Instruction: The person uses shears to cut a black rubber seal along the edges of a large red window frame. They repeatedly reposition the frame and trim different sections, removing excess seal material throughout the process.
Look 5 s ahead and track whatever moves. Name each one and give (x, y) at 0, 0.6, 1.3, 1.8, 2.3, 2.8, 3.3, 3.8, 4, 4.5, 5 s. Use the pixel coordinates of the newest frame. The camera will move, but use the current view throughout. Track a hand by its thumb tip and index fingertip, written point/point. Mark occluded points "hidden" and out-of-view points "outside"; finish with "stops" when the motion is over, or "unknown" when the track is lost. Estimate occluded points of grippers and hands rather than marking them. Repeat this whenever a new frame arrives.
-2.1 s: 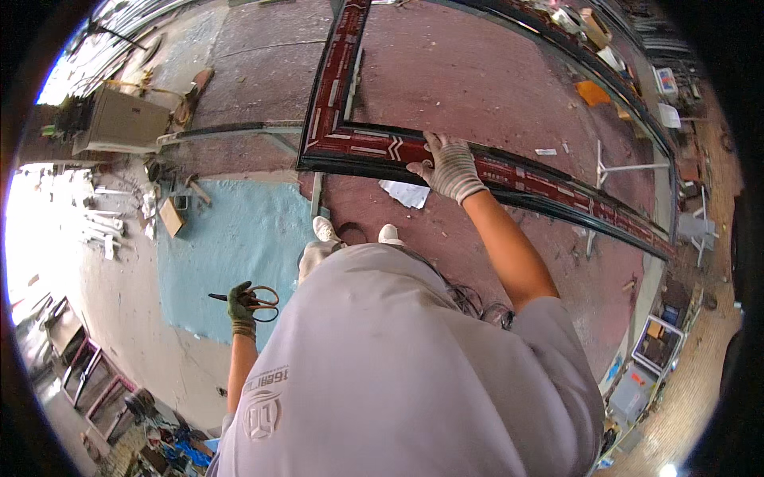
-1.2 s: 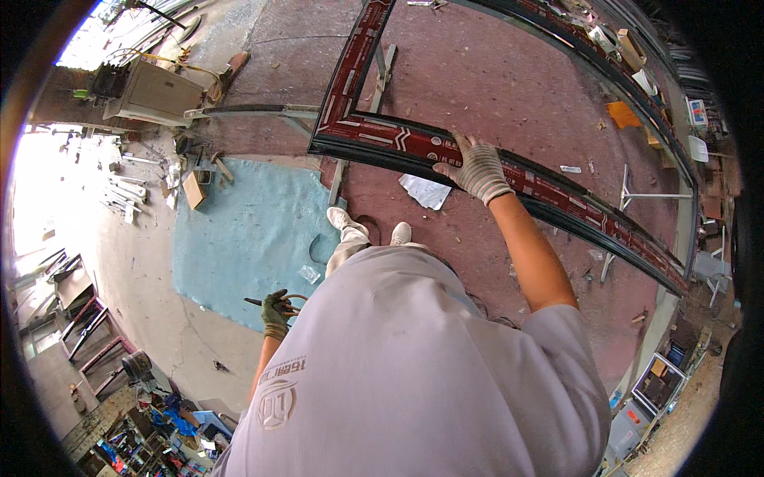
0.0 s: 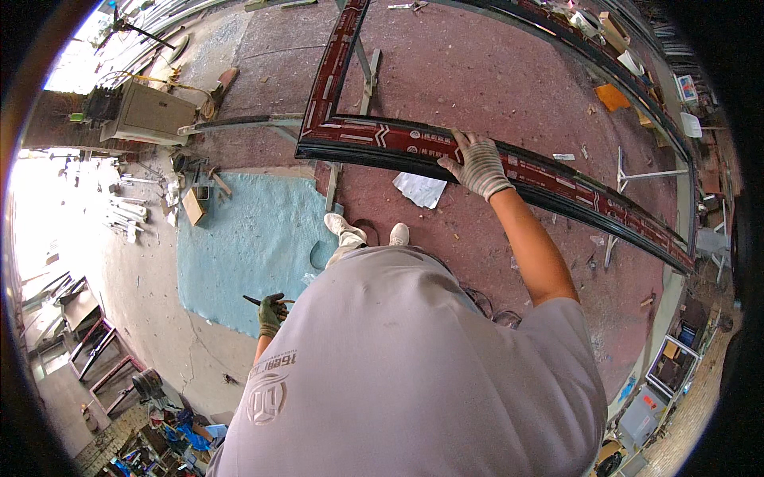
metal shears: (265, 303) (276, 305) (287, 294) (290, 294) (288, 294) (258, 298) (249, 282) (251, 287) (248, 284) (246, 263) (268, 224)
left hand: (271, 297)/(279, 294) (274, 295)/(286, 295) (292, 282)/(295, 290) (292, 285)/(300, 286) (291, 284)/(300, 285) (277, 286)/(285, 285) (273, 279)/(282, 280) (270, 273)/(280, 275) (268, 270)/(279, 273) (266, 252)/(276, 257) (285, 220)/(294, 227)
right hand: (441, 163)/(458, 128) (461, 168)/(476, 130) (478, 167)/(496, 135) (488, 169)/(500, 137) (500, 174)/(511, 141) (502, 179)/(517, 146) (508, 183)/(527, 150) (516, 185)/(532, 152) (544, 195)/(563, 165) (451, 166)/(469, 136) (584, 244)/(604, 244)

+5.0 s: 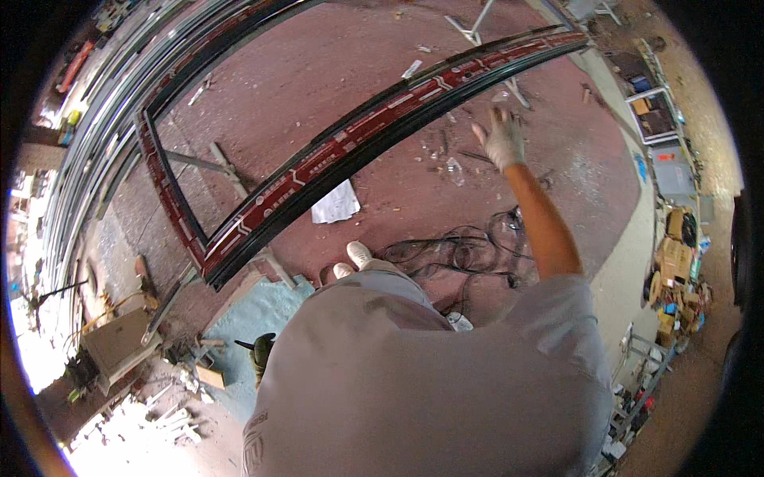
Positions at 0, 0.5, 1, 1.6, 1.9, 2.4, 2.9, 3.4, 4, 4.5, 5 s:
large red window frame: (388, 113) (388, 113) (388, 113) (388, 113) (388, 113) (388, 113) (388, 113) (555, 42) (554, 43) (575, 53) (582, 64)
metal shears: (252, 347) (319, 233) (472, 168) (582, 175) (601, 187) (618, 176) (627, 104) (590, 45) (524, 2) (540, 18) (551, 31)
left hand: (259, 334)/(271, 332) (318, 221)/(335, 217) (482, 161)/(487, 155) (532, 93)/(530, 95) (566, 65)/(564, 70) (572, 46)/(567, 39) (572, 44)/(559, 31) (572, 39)/(563, 37) (569, 38)/(554, 30) (583, 56)/(570, 47) (595, 71)/(583, 60)
right hand: (471, 122)/(487, 104) (386, 262)/(383, 255) (473, 169)/(461, 164) (577, 168)/(576, 173) (595, 179)/(593, 180) (611, 169)/(609, 171) (620, 99)/(622, 102) (590, 47)/(590, 48) (528, 2)/outside (544, 17)/(535, 12) (558, 34)/(547, 27)

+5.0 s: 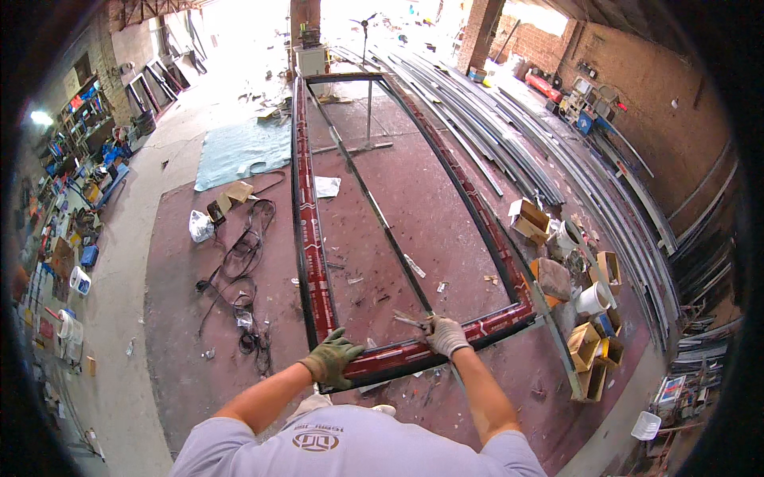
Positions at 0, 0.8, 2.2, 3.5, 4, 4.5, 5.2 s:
large red window frame: (303, 185) (270, 162) (257, 189) (275, 171) stops
metal shears: (420, 323) (373, 293) (351, 349) (352, 309) (290, 351) (257, 346) (263, 332)
left hand: (347, 383)/(363, 349) (226, 289)/(233, 262) (228, 313)/(232, 316) (264, 463)/(255, 464) (224, 408)/(220, 406) (197, 409)/(203, 412) (211, 437)/(215, 440)
right hand: (419, 337)/(431, 324) (380, 301)/(383, 290) (354, 360)/(365, 343) (339, 318)/(349, 315) (291, 361)/(292, 354) (259, 353)/(262, 346) (264, 337)/(270, 333)

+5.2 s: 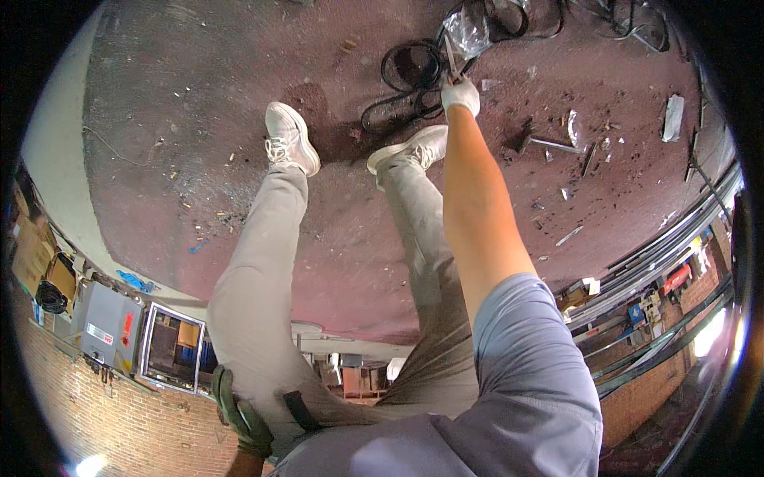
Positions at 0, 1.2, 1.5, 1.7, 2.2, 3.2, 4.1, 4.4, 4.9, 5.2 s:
metal shears: (452, 66) outside outside outside outside outside (373, 383) (371, 384) (383, 435) outside
black rubber seal strip: (412, 78) outside outside outside outside outside outside outside outside outside
left hand: (240, 394)/(228, 368) (391, 416)/(401, 391) (337, 429)/(319, 393) (283, 437)/(269, 404) outside outside unknown
right hand: (445, 78)/(455, 79) outside outside outside outside outside (352, 383)/(357, 379) (357, 386)/(364, 374) (374, 434)/(381, 432) outside/(383, 472)

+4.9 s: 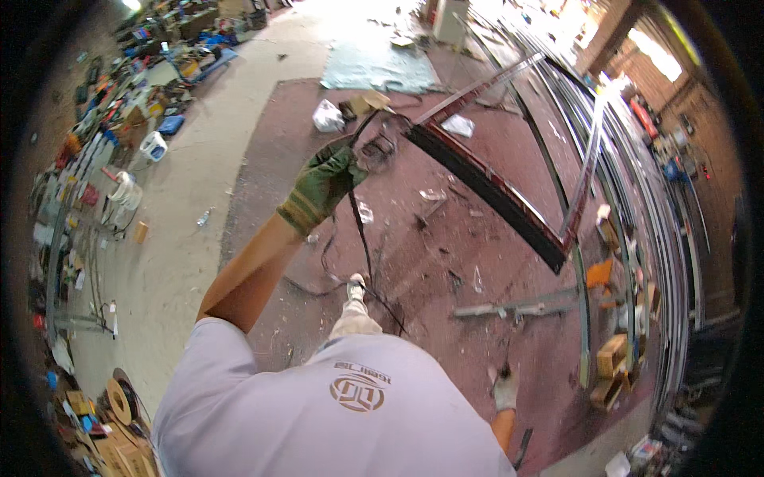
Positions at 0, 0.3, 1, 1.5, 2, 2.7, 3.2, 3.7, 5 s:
metal shears: (505, 364) (500, 333) (467, 318) (456, 330) (442, 336) stops
black rubber seal strip: (361, 233) (420, 223) (435, 274) (432, 286) (422, 291) (422, 292) stops
left hand: (340, 153)/(350, 146) (411, 238)/(418, 232) (425, 280)/(432, 280) (425, 287)/(428, 289) (417, 291)/(416, 293) (418, 294)/(416, 296) (418, 296)/(416, 298) (421, 296)/(419, 300) (423, 302)/(418, 304)
right hand: (494, 367)/(502, 365) (486, 334)/(485, 332) (454, 331)/(452, 340) (450, 342)/(445, 365) (432, 347)/(442, 365) stops

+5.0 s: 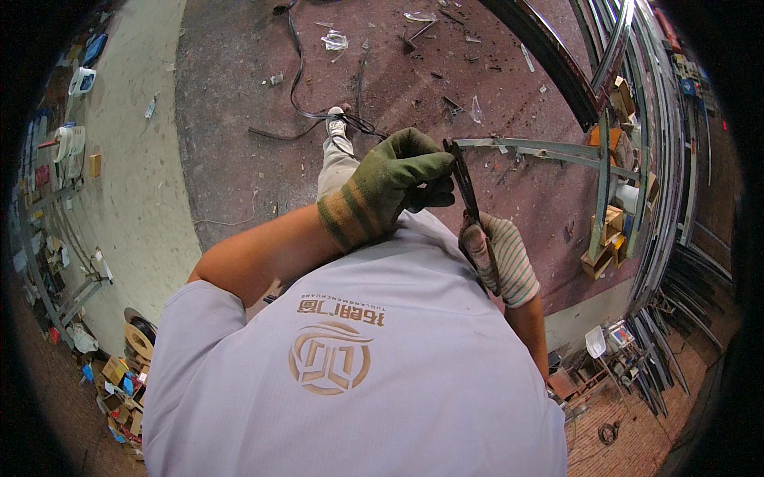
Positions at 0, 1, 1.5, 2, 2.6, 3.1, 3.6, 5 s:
metal shears: (470, 207) (465, 211) (463, 212) (464, 209) (467, 206) (467, 205) (470, 200) (491, 187)
left hand: (445, 156)/(437, 157) (440, 159)/(430, 160) (436, 159)/(429, 159) (438, 156)/(431, 154) (442, 148)/(440, 151) (451, 149)/(444, 150) (451, 148)/(448, 149) (448, 144)/(449, 138)
right hand: (459, 231)/(465, 236) (450, 235)/(462, 241) (452, 233)/(465, 243) (451, 230)/(464, 240) (456, 225)/(458, 230) (456, 225)/(465, 240) (460, 222)/(463, 235) (491, 203)/(463, 221)

